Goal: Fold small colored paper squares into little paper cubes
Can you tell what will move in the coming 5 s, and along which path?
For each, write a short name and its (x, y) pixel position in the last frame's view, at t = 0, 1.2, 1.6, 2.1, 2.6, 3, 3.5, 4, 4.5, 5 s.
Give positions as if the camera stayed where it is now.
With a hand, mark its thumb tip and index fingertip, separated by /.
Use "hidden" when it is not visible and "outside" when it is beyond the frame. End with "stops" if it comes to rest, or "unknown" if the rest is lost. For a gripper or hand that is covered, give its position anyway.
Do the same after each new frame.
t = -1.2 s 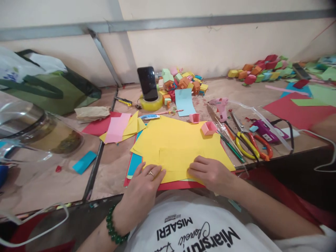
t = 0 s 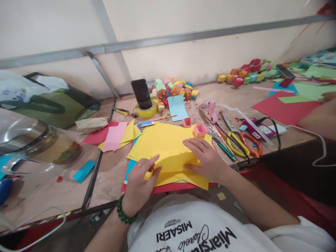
yellow paper square: (171, 158) (171, 153) (171, 154) (171, 155) (170, 154) (172, 165) (171, 155) (170, 163) (170, 155) (170, 156)
left hand: (155, 169)/(161, 157) (154, 162)/(156, 157) (157, 170)/(171, 164) (140, 169)/(146, 165) (160, 173)/(166, 166) (163, 184)/(174, 175) (151, 171)/(158, 162) (147, 175)/(162, 171) (154, 162)/(144, 144) (161, 172)/(172, 164)
right hand: (185, 162)/(181, 146) (191, 154)/(187, 144) (185, 164)/(179, 163) (208, 158)/(197, 161) (200, 159)/(198, 145) (197, 162)/(191, 167) (194, 157)/(182, 145) (197, 165)/(184, 163) (187, 152)/(185, 137) (182, 165)/(176, 164)

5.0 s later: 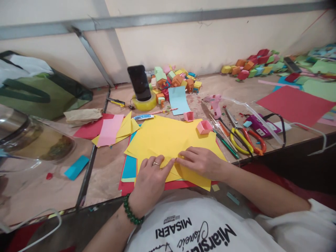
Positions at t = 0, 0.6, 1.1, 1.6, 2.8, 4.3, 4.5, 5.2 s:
yellow paper square: (171, 153) (172, 154) (172, 155) (171, 157) (173, 146) (172, 150) stops
left hand: (162, 169)/(173, 160) (149, 174)/(162, 168) (153, 160)/(143, 141) (164, 183)/(175, 174) (164, 161)/(171, 146) (171, 182)/(171, 170) (167, 181)/(169, 174) (168, 180)/(170, 171)
right hand: (185, 163)/(177, 161) (197, 162)/(189, 163) (204, 158)/(196, 162) (199, 161)/(194, 163) (192, 155)/(186, 148) (188, 168)/(185, 169) (183, 161)/(188, 163) (181, 157)/(186, 160)

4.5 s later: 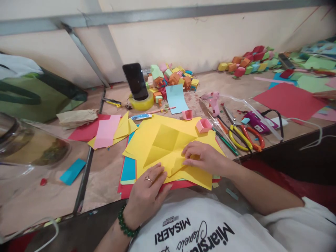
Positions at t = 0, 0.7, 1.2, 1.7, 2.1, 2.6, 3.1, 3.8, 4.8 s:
left hand: (167, 182)/(169, 175) (169, 181)/(170, 171) (170, 180)/(170, 174) (173, 181)/(174, 174) (176, 186)/(178, 172) (172, 179)/(174, 176) (167, 172)/(174, 169) (159, 168)/(167, 166) (179, 192)/(175, 174)
right hand: (183, 161)/(188, 163) (180, 157)/(186, 159) (181, 157)/(185, 158) (183, 160)/(184, 149) (193, 156)/(184, 156) (201, 157)/(192, 162) (197, 153)/(190, 154) (191, 158)/(190, 162) (184, 164)/(187, 166)

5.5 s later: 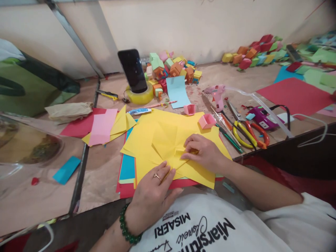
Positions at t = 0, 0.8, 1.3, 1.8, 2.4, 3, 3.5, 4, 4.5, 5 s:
left hand: (180, 187)/(175, 172) (179, 183)/(175, 173) (178, 185)/(175, 173) (176, 178)/(174, 177) (166, 164)/(172, 171) (173, 179)/(177, 168) (176, 184)/(175, 173) (178, 183)/(176, 175) stops
right hand: (181, 155)/(188, 156) (185, 159)/(184, 147) (185, 157)/(186, 145) (201, 153)/(189, 145) (199, 156)/(187, 150) (192, 168)/(187, 170) (182, 151)/(189, 152) (179, 150)/(186, 150) (179, 150)/(185, 148) (191, 148)/(185, 138)

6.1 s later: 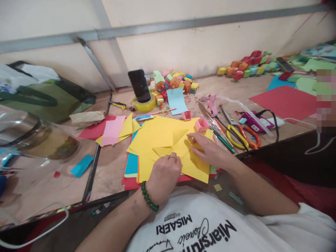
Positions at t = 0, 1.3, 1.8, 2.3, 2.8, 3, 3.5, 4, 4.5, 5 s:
left hand: (174, 162)/(176, 165) (171, 175)/(175, 170) (174, 179)/(176, 172) (175, 177)/(177, 170) (175, 179)/(179, 171) (175, 179)/(178, 175) (179, 179)/(182, 165) (179, 178)/(181, 167) (184, 177)/(182, 162) (189, 178)/(184, 159)
right hand: (193, 147)/(186, 139) (189, 157)/(185, 159) (178, 151)/(180, 152) (177, 151)/(180, 152) (177, 151)/(178, 148) (177, 151)/(177, 144) (180, 150)/(181, 144) (182, 146)/(185, 150) (183, 149)/(184, 144) (188, 147)/(184, 143)

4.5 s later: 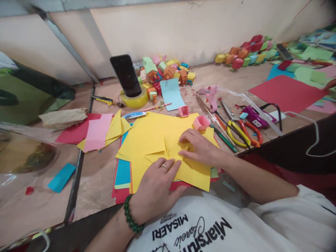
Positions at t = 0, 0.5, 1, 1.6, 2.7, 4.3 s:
yellow paper square: (166, 150) (166, 151) (166, 150) (166, 149) (166, 149) (173, 149)
left hand: (184, 184)/(181, 166) (190, 184)/(183, 162) (188, 184)/(182, 165) (183, 190)/(179, 169) (178, 195)/(175, 175) (178, 169)/(172, 166)
right hand: (181, 151)/(182, 146) (186, 148)/(182, 144) (183, 153)/(178, 140) (187, 150)/(177, 134) (181, 158)/(176, 131) (183, 152)/(182, 157)

